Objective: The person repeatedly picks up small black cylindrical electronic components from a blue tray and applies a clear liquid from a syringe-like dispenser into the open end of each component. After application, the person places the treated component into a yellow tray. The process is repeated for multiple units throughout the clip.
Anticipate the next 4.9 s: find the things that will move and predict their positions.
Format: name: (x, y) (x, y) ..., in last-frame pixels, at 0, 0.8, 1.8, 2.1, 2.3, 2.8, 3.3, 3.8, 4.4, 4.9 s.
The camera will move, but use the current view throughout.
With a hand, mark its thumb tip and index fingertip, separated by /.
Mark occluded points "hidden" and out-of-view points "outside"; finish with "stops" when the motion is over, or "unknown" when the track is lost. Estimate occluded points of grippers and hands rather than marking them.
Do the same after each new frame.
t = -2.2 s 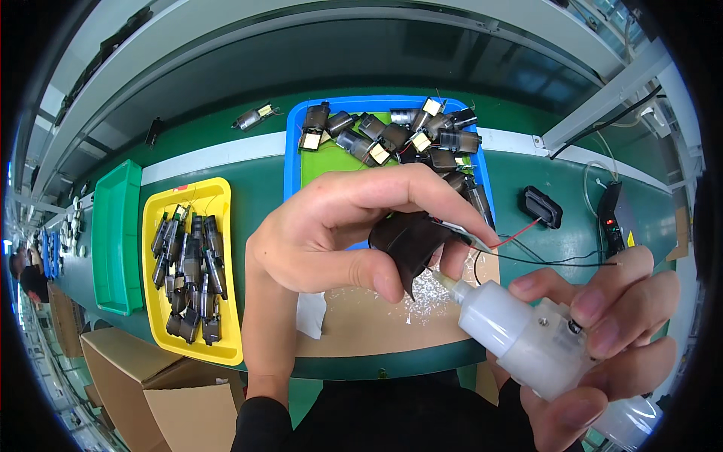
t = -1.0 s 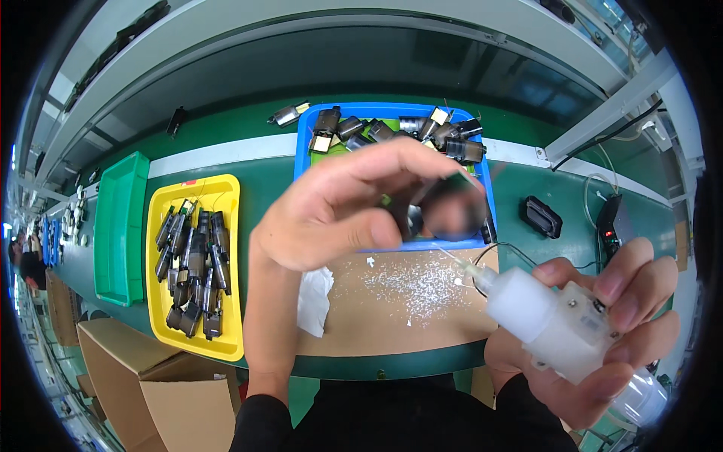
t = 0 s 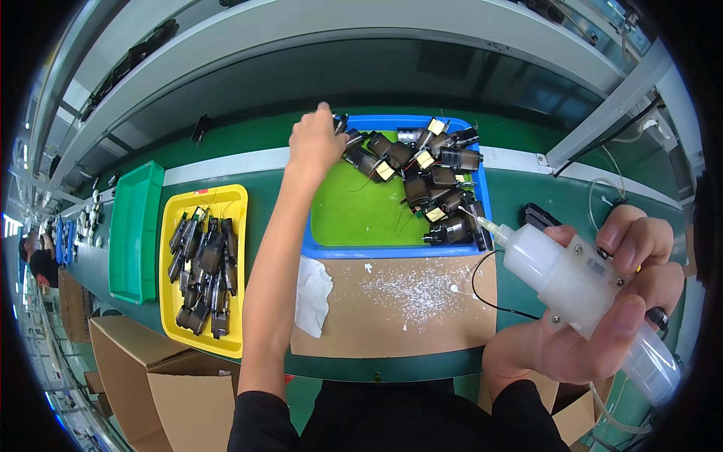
translucent syringe glue dispenser: (571, 285) (524, 299) (478, 295) (472, 292) (472, 293) (467, 296) (465, 297) (467, 300) (467, 297) (570, 271)
black wired electronic component: (338, 127) (377, 199) (385, 220) (385, 221) (387, 221) (381, 224) (377, 225) (375, 226) (370, 223) (195, 268)
left hand: (334, 134)/(321, 120) (352, 188)/(427, 174) (366, 258)/(418, 200) (371, 260)/(419, 204) (369, 259)/(417, 203) (361, 272)/(421, 200) (356, 276)/(417, 197) (358, 277)/(415, 198) (360, 270)/(414, 196) (216, 267)/(203, 236)
right hand: (626, 301)/(612, 291) (585, 354)/(586, 321) (507, 343)/(539, 305) (489, 336)/(529, 304) (473, 338)/(522, 307) (489, 342)/(527, 312) (491, 347)/(525, 314) (492, 353)/(525, 319) (505, 359)/(533, 322) (642, 296)/(619, 263)

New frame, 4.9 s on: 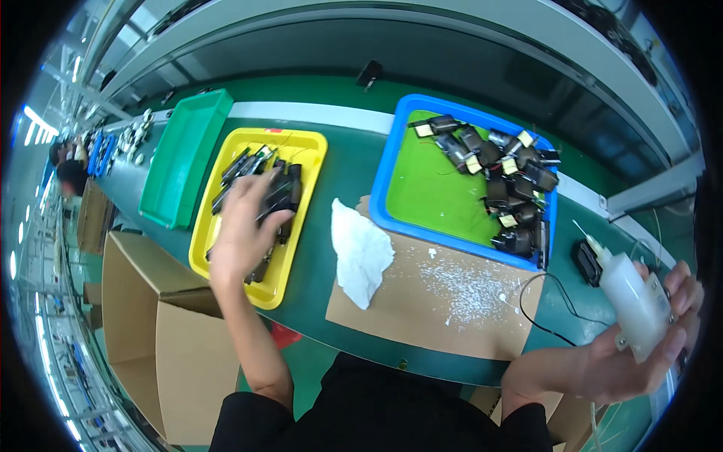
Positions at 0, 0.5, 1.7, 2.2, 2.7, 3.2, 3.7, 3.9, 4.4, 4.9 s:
translucent syringe glue dispenser: (633, 303) (659, 284) (672, 304) (628, 299) (612, 297) (604, 295) (598, 296) stops
black wired electronic component: (368, 75) (376, 61) (493, 115) (548, 202) (552, 212) (548, 217) (542, 218) (540, 218) (538, 220) (532, 222)
left hand: (285, 206)/(281, 169) (385, 77)/(379, 57) (491, 107)/(498, 97) (546, 178)/(570, 184) (521, 236)/(566, 210) (535, 238)/(556, 220) (506, 259)/(566, 215) (503, 258)/(566, 215) (526, 247)/(555, 223) (527, 242)/(555, 225)

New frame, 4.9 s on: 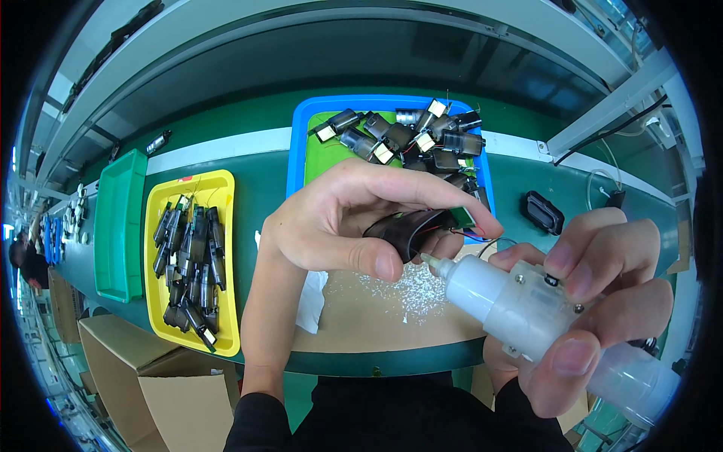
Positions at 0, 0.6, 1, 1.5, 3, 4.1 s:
translucent syringe glue dispenser: (526, 312) (529, 311) (550, 326) (575, 286) (584, 272) (558, 320)
black wired electronic component: (411, 232) (412, 230) (419, 181) (201, 230) (197, 235) (197, 235)
black wired electronic component: (337, 124) (337, 124) (337, 124) (337, 124) (401, 109) (440, 222)
left hand: (387, 275)/(466, 209) (384, 280)/(467, 207) (386, 215)/(447, 158) (206, 226)/(195, 199) (347, 102)/(370, 110) (404, 229)/(481, 188)
right hand: (563, 366)/(584, 323) (572, 373)/(583, 326) (616, 374)/(621, 330) (632, 301)/(615, 270) (629, 258)/(621, 245) (595, 390)/(613, 340)

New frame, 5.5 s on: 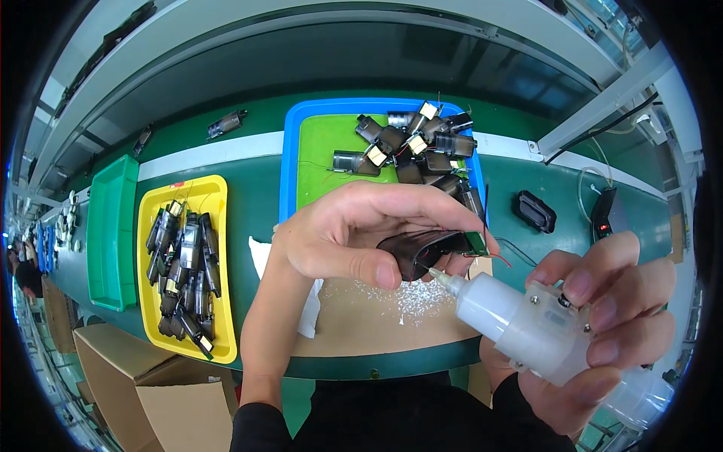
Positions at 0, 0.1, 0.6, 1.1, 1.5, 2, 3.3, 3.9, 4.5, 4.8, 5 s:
translucent syringe glue dispenser: (542, 333) (541, 334) (546, 336) (543, 332) (551, 330) (586, 284) (591, 306) (581, 304) (559, 311) (548, 311) (548, 313)
black wired electronic component: (421, 250) (421, 250) (424, 251) (426, 250) (435, 243) (238, 218) hidden hidden hidden hidden hidden
black wired electronic component: (226, 124) (226, 124) (226, 124) (226, 124) (226, 124) (226, 124) (303, 94) (401, 159) (442, 222) (439, 226) (438, 227)
left hand: (392, 299)/(467, 232) (393, 299)/(468, 232) (389, 291)/(462, 230) (395, 280)/(460, 234) (393, 269)/(466, 215) (243, 236)/(237, 195) (273, 82)/(329, 62) (434, 166)/(440, 118) (400, 242)/(464, 194) (396, 255)/(461, 193) (404, 265)/(455, 191)
right hand: (588, 408)/(597, 354) (588, 409)/(597, 355) (569, 407)/(591, 359) (594, 393)/(600, 353) (587, 401)/(600, 353) (644, 321)/(631, 289) (654, 332)/(632, 266) (635, 368)/(633, 285) (620, 350)/(616, 292) (602, 353)/(607, 295) (582, 350)/(603, 293)

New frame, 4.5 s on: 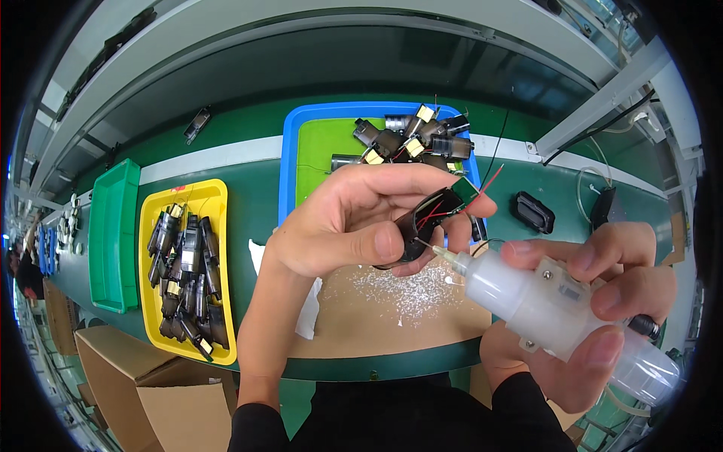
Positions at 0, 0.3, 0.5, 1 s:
translucent syringe glue dispenser: (550, 308) (538, 309) (537, 310) (528, 309)
black wired electronic component: (427, 220) (424, 225) (419, 227) (412, 230)
left hand: (385, 240)/(456, 195) (381, 253)/(453, 194) (389, 263)/(447, 192) (387, 271)/(438, 196)
right hand: (614, 348)/(609, 289) (594, 350)/(600, 291) (573, 347)/(594, 290) (554, 344)/(579, 296)

